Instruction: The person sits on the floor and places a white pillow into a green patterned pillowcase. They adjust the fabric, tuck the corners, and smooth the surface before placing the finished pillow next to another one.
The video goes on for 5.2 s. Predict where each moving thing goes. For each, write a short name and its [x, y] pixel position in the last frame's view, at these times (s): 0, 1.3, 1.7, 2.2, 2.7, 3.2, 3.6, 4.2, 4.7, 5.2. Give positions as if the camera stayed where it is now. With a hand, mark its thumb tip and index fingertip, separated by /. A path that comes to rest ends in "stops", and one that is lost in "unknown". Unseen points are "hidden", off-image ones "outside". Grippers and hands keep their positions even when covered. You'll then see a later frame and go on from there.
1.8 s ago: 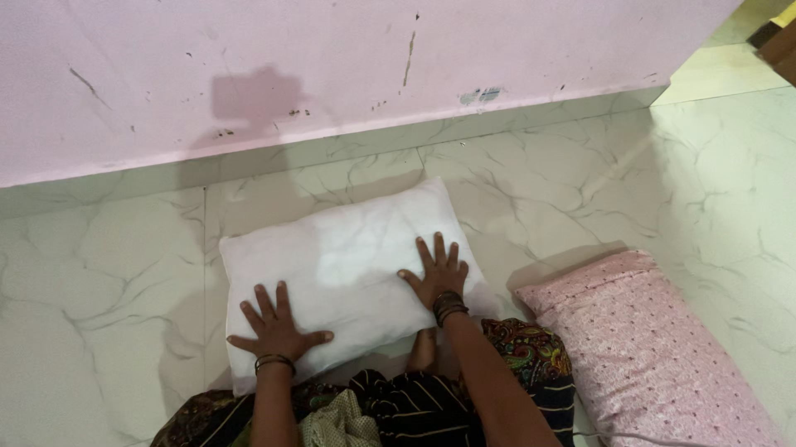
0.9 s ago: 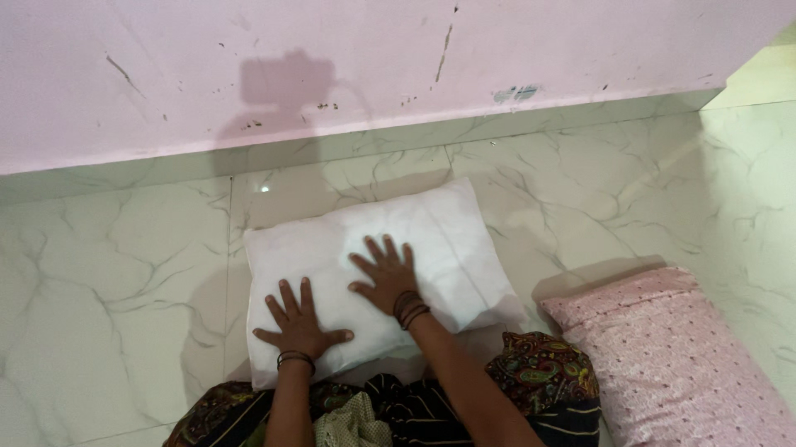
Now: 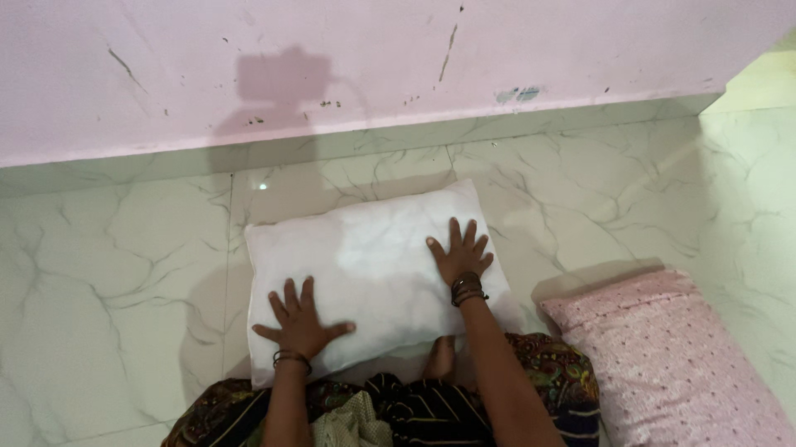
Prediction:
white pillow: [374, 276] [374, 276] [374, 276] [381, 295] [383, 296] [364, 272] [385, 262] [408, 291] [408, 280] [492, 340]
green patterned pillowcase: [351, 425] [351, 425] [351, 425] [351, 425] [351, 425] [351, 425] [351, 425] [351, 425] [351, 425] [379, 429]
left hand: [355, 331]/[308, 282] [309, 244]/[288, 243] [302, 250]/[273, 247] [276, 308]/[255, 303] [295, 322]/[288, 320] [311, 335]/[311, 332] [327, 313]/[332, 315] [391, 400]/[389, 370] [398, 380]/[394, 362] [327, 387]/[326, 359]
right hand: [428, 242]/[455, 222] [439, 212]/[459, 207] [478, 245]/[492, 247] [496, 279]/[511, 283] [494, 300]/[511, 289] [462, 259]/[490, 245] [423, 285]/[457, 266] [465, 287]/[472, 248] [404, 385]/[385, 332] [528, 438]/[505, 404]

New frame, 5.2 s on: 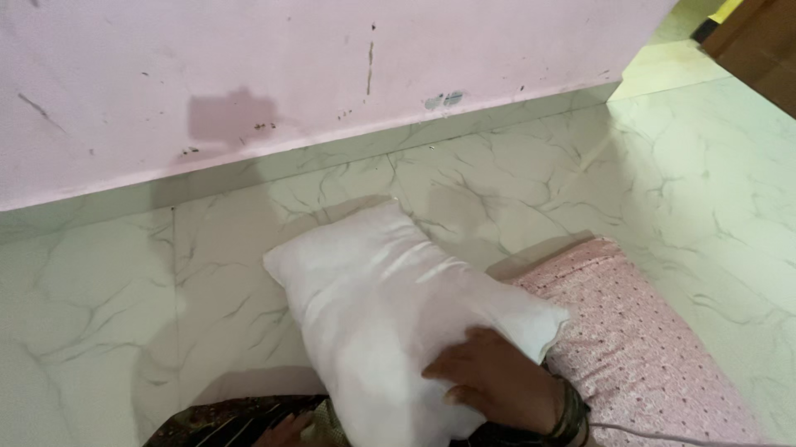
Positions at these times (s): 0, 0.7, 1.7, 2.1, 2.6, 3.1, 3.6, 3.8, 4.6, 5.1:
white pillow: [398, 317] [345, 331] stops
green patterned pillowcase: [326, 425] [270, 294] [297, 288] [248, 353] [291, 282] [358, 245] [334, 281] [334, 277] [318, 302] [251, 211]
left hand: [270, 392]/[272, 367] [200, 284]/[231, 264] [232, 329]/[222, 303] [106, 365]/[142, 344] [205, 283]/[215, 259] [180, 249]/[139, 225] [299, 350]/[276, 337] [304, 367]/[277, 352] [228, 388]/[220, 349] [99, 190]/[99, 156]
right hand: [451, 404]/[430, 377] [311, 311]/[300, 233] [372, 262]/[369, 245] [387, 248]/[358, 233] [434, 164]/[425, 146] [426, 346]/[411, 336] [442, 234]/[443, 220] [425, 233]/[428, 218] [426, 285]/[433, 284] [373, 110]/[366, 101]

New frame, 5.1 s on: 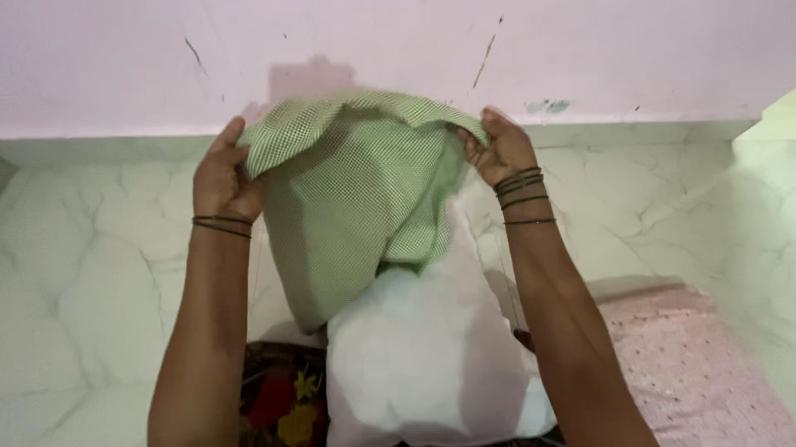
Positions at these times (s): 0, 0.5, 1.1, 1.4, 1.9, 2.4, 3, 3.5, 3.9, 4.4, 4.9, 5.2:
green patterned pillowcase: [358, 186] [398, 83] [392, 136] [406, 174] [412, 317] [402, 309] [401, 302] [392, 307] [397, 305] [403, 318] [405, 324] [406, 323]
left hand: [241, 146]/[244, 117] [182, 75]/[171, 13] [271, 148]/[266, 119] [262, 220]/[259, 179] [276, 370]/[264, 339] [335, 367]/[328, 340] [301, 332]/[308, 330] [302, 334]/[309, 331] [317, 357]/[292, 325] [307, 427]/[283, 372] [305, 414]/[300, 390] [300, 410]/[299, 395]
right hand: [485, 110]/[478, 101] outside [537, 98]/[522, 76] [571, 164]/[561, 151] [529, 330]/[534, 302] [483, 310]/[482, 297] [420, 306]/[401, 279] [475, 291]/[476, 273] [491, 321]/[501, 281] [531, 357]/[544, 313] [548, 353]/[551, 333] [555, 350]/[554, 337]

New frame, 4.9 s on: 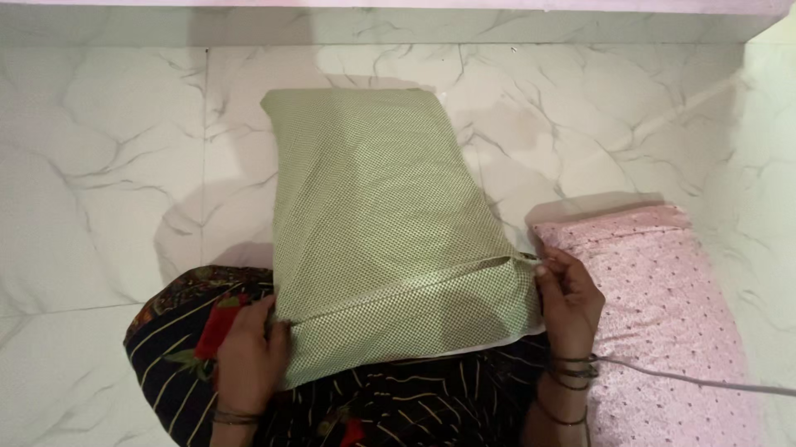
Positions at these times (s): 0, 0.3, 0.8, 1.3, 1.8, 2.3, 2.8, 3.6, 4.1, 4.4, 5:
green patterned pillowcase: [388, 233] [389, 233] [384, 220] [370, 213] [371, 209] [374, 216] [375, 219] [367, 220] [356, 221] [369, 222] [366, 222]
left hand: [279, 321]/[273, 297] [273, 318]/[271, 302] [266, 308]/[258, 262] [271, 316]/[238, 260] [274, 313]/[249, 260] [323, 248]/[329, 220] [319, 229]/[317, 213] [311, 219]/[297, 200] [246, 197]/[237, 182] [312, 219]/[300, 199] [305, 205]/[292, 182]
right hand: [541, 269]/[547, 249] [548, 266]/[549, 253] [523, 268]/[523, 254] [389, 275]/[392, 250] [415, 238]/[408, 229] [382, 235]/[380, 209] [460, 192]/[445, 159] [450, 202]/[446, 177] [391, 236]/[391, 206] [437, 197]/[446, 178] [448, 202]/[438, 176]

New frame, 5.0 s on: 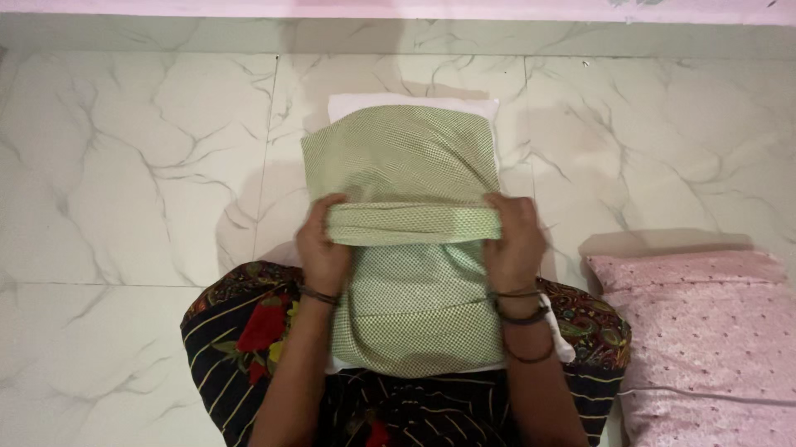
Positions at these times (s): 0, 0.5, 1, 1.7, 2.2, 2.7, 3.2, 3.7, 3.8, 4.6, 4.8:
green patterned pillowcase: [413, 236] [418, 233] [429, 235] [423, 236] [443, 231] [460, 225] [468, 239] [454, 243] [448, 245] [441, 253] [440, 252]
left hand: [355, 215]/[345, 193] [329, 193]/[320, 173] [370, 207]/[354, 180] [370, 207]/[365, 185] [396, 226]/[377, 196] [414, 247]/[418, 208] [427, 246]/[411, 199] [386, 210]/[376, 202] [370, 207]/[355, 191] [358, 210]/[361, 201] [383, 229]/[376, 210]
right hand: [498, 222]/[489, 196] [467, 243]/[473, 222] [491, 216]/[500, 208] [473, 209]/[492, 181] [392, 228]/[384, 221] [444, 200]/[446, 185] [436, 208]/[445, 189] [415, 228]/[427, 202] [394, 263]/[400, 230] [447, 249]/[468, 215] [511, 202]/[539, 163]

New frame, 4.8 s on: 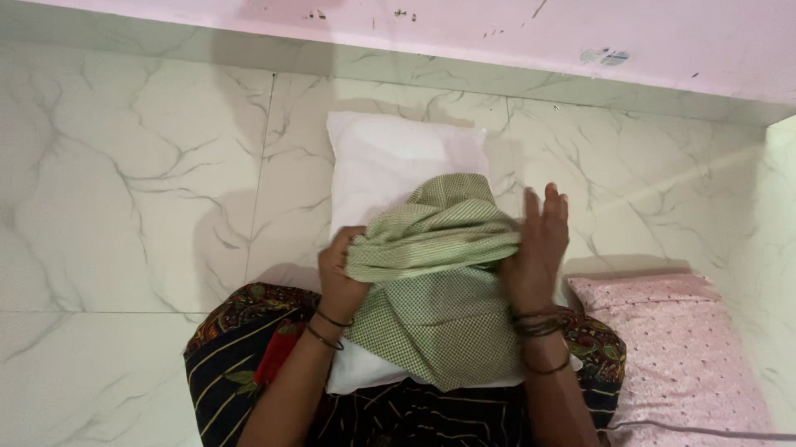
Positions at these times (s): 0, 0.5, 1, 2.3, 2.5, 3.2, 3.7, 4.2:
green patterned pillowcase: [435, 276] [449, 272] [460, 273] [446, 291] [447, 288] [458, 294] [470, 288] [417, 209]
left hand: [379, 252]/[373, 233] [413, 292]/[399, 263] [428, 350]/[441, 316] [437, 314]/[448, 282] [441, 301]/[445, 277] [458, 327]/[460, 302] [442, 322]/[461, 258] [299, 141]/[310, 106]
right hand: [500, 230]/[529, 195] [507, 223]/[524, 213] [527, 222]/[525, 216] [463, 283]/[480, 279] [465, 270]/[478, 268] [483, 248]/[494, 233] [511, 221]/[523, 209] [511, 220]/[482, 184]

